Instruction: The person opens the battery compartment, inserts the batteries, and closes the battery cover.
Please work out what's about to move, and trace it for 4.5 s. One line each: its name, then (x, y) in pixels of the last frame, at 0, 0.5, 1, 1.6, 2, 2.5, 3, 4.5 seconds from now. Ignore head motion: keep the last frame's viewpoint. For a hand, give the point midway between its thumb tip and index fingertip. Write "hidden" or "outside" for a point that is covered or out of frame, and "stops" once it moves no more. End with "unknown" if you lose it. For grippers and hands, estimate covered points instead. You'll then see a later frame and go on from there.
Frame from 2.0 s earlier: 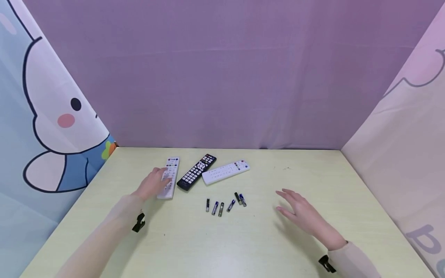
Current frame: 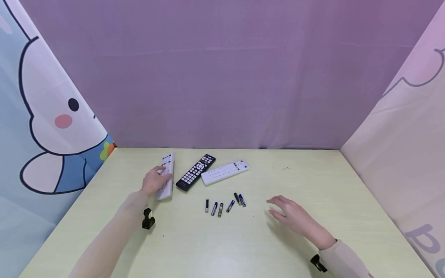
long white remote control: (168, 176) (170, 169) (176, 166) (185, 164) (194, 166) (199, 169) (206, 174) (212, 184)
left hand: (165, 171) (167, 165) (172, 163) (181, 164) (189, 167) (193, 170) (200, 175) (191, 170)
right hand: (267, 207) (264, 207) (256, 207) (244, 206) (235, 203) (230, 199) (227, 197) (229, 207)

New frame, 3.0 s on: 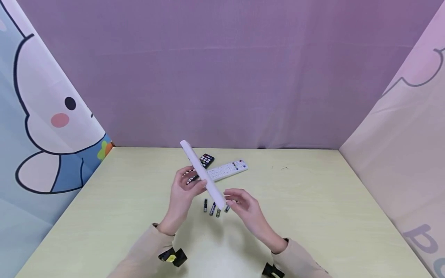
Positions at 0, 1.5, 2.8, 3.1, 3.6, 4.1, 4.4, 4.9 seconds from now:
long white remote control: (204, 175) (210, 184) (214, 196) (214, 197) (215, 197) (216, 198) stops
left hand: (198, 175) (189, 170) (190, 177) (190, 177) (193, 179) (194, 180) (195, 181) (197, 183)
right hand: (225, 198) (227, 207) (230, 222) (229, 223) (227, 220) stops

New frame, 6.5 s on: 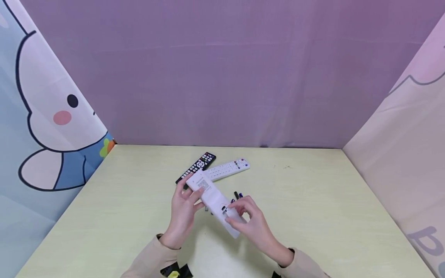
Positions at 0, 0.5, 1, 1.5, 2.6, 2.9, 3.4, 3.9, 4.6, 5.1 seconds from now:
long white remote control: (214, 202) (213, 202) (212, 205) (203, 207) (176, 211) (174, 211) (174, 211) (177, 212) stops
white battery cover: (234, 217) (234, 216) (238, 215) (250, 210) (268, 206) (270, 205) (271, 205) (270, 205) (272, 209) (272, 209)
left hand: (195, 183) (194, 184) (191, 186) (181, 188) (154, 193) (151, 194) (151, 194) (154, 194) stops
right hand: (226, 215) (227, 213) (234, 209) (246, 205) (262, 204) (264, 202) (265, 202) (264, 202) (254, 193) (246, 192)

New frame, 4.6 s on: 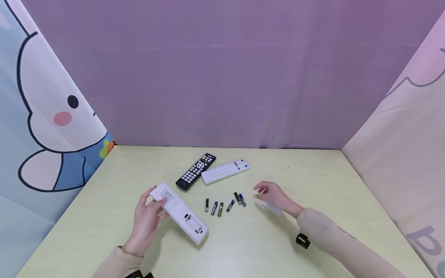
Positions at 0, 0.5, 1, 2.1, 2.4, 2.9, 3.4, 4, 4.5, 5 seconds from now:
long white remote control: (179, 212) (180, 212) (181, 212) (181, 212) (182, 212) (183, 211) (186, 210) (192, 206) (199, 203) (204, 203)
blue and silver battery: (243, 199) (243, 199) (243, 199) (244, 198) (244, 198) (245, 197) (246, 196) (243, 195) (238, 196) (232, 199)
left hand: (157, 194) (157, 193) (158, 193) (159, 194) (160, 193) (161, 193) (163, 191) (170, 188) (177, 184) (183, 183)
right hand: (254, 193) (246, 193) (241, 194) (239, 198) (239, 198) (240, 195) (241, 193) (239, 192) (234, 192) (229, 195)

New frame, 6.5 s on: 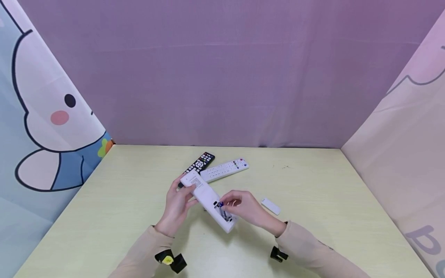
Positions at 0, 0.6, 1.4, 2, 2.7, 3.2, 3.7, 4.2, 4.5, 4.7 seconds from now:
long white remote control: (208, 200) (207, 200) (205, 199) (205, 199) (205, 201) (203, 202) (199, 204) (195, 204) (190, 205) (188, 206)
blue and silver battery: (223, 209) (223, 212) (220, 213) (220, 216) (218, 217) (216, 217) (211, 217) (206, 218) (202, 219) (199, 219)
left hand: (187, 180) (187, 180) (186, 180) (186, 180) (186, 181) (184, 183) (178, 184) (173, 185) (169, 186) (167, 187)
right hand: (220, 206) (218, 209) (218, 221) (217, 223) (217, 224) (215, 225) (215, 225) (221, 213) (225, 208) (227, 207)

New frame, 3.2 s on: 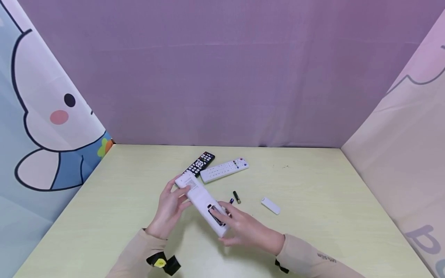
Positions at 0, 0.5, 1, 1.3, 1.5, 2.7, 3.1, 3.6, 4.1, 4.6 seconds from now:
long white remote control: (202, 202) (199, 203) (194, 204) (190, 205) (187, 206) (182, 207) (182, 207) (183, 207) (183, 208) (186, 206)
blue and silver battery: (216, 217) (211, 217) (205, 218) (201, 219) (198, 219) (193, 219) (194, 219) (195, 221) (195, 221) (198, 220)
left hand: (183, 182) (177, 184) (173, 185) (168, 186) (166, 187) (159, 188) (160, 188) (160, 189) (161, 189) (164, 188)
right hand: (214, 226) (214, 225) (221, 213) (224, 208) stops

